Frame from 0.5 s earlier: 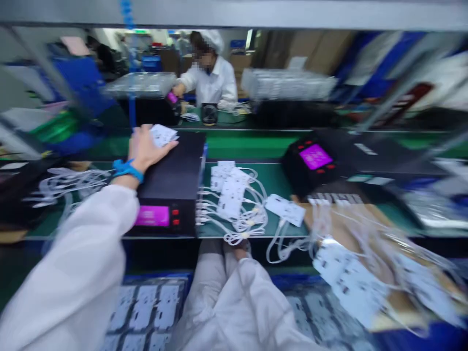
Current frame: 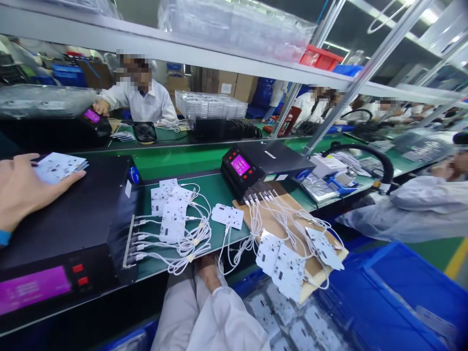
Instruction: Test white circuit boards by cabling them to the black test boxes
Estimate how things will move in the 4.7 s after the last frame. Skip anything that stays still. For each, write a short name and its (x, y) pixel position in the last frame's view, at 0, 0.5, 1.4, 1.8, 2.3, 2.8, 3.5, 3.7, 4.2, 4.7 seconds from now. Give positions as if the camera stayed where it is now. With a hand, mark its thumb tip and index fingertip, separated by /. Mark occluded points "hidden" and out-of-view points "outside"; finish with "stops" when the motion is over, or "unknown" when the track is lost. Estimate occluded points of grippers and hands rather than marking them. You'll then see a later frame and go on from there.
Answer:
white circuit board stack: (227, 216) (227, 216) (223, 205) (220, 193) (198, 177) (210, 199) (234, 212) (247, 215) (271, 216) (272, 215)
white test cable: (224, 253) (224, 253) (224, 246) (224, 242) (235, 258) (216, 232) (218, 225) stops
right hand: (196, 249)/(197, 257) (191, 275)/(189, 276) unknown

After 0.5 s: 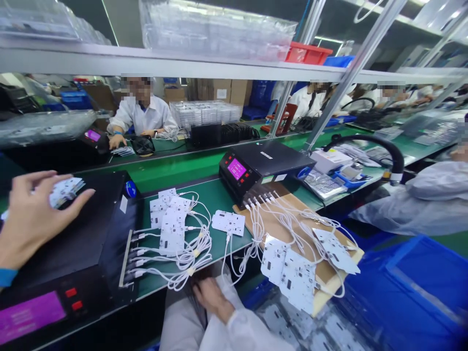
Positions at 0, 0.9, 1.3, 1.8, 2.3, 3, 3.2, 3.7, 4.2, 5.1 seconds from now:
white circuit board stack: (228, 222) (222, 213) (218, 201) (194, 187) (207, 208) (232, 220) (247, 222) (273, 220) (274, 219) (271, 213)
white test cable: (226, 259) (225, 254) (224, 252) (237, 269) (217, 242) (217, 235) stops

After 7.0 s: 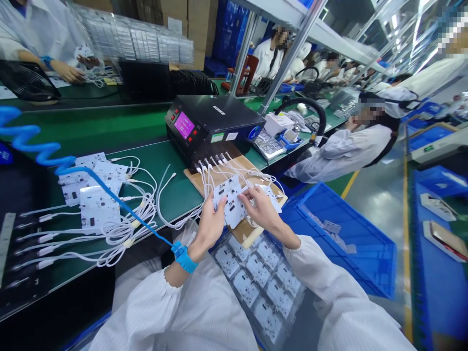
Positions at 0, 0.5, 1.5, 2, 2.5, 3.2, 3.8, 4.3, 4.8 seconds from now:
white circuit board stack: (229, 201) (228, 202) (216, 188) (232, 189) (235, 196) (230, 192) (240, 185) (239, 236) (240, 324)
left hand: (226, 194)/(225, 187) (233, 206)/(226, 191) (221, 190)/(210, 178) (232, 186)/(225, 179) (237, 190)/(230, 183) (239, 197)/(231, 183) (246, 194)/(243, 183) (242, 248)/(224, 228) (255, 318)/(231, 288)
right hand: (240, 195)/(241, 200) (244, 198)/(244, 208) (239, 223)/(233, 208) (258, 192)/(260, 193) (240, 189)/(245, 193) (244, 198)/(254, 203) (248, 204)/(245, 200) (296, 246)/(273, 230) (249, 323)/(241, 303)

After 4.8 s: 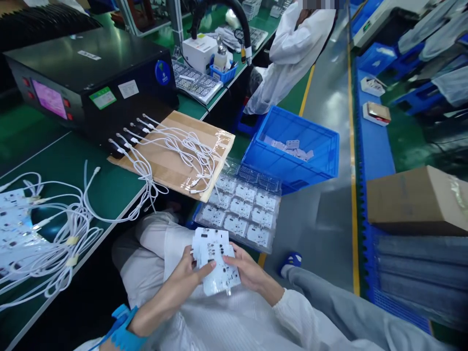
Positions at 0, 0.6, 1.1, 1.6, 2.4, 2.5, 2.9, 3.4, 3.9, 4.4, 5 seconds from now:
white circuit board stack: (215, 260) (213, 221) (225, 228) (237, 227) (234, 227) (233, 227) (245, 231) (261, 236) (259, 237) (257, 233) (240, 226)
left hand: (216, 253)/(203, 240) (176, 236)/(169, 229) (177, 234)/(170, 226) (175, 234)/(171, 224) (176, 233)/(171, 224) (177, 234)/(172, 224) (178, 235)/(174, 224) (180, 232)/(175, 221) (181, 230)/(177, 221) (182, 229)/(179, 220) (181, 232)/(179, 224)
right hand: (223, 256)/(219, 244) (212, 220)/(217, 219) (225, 227)/(229, 224) (238, 226)/(242, 226) stops

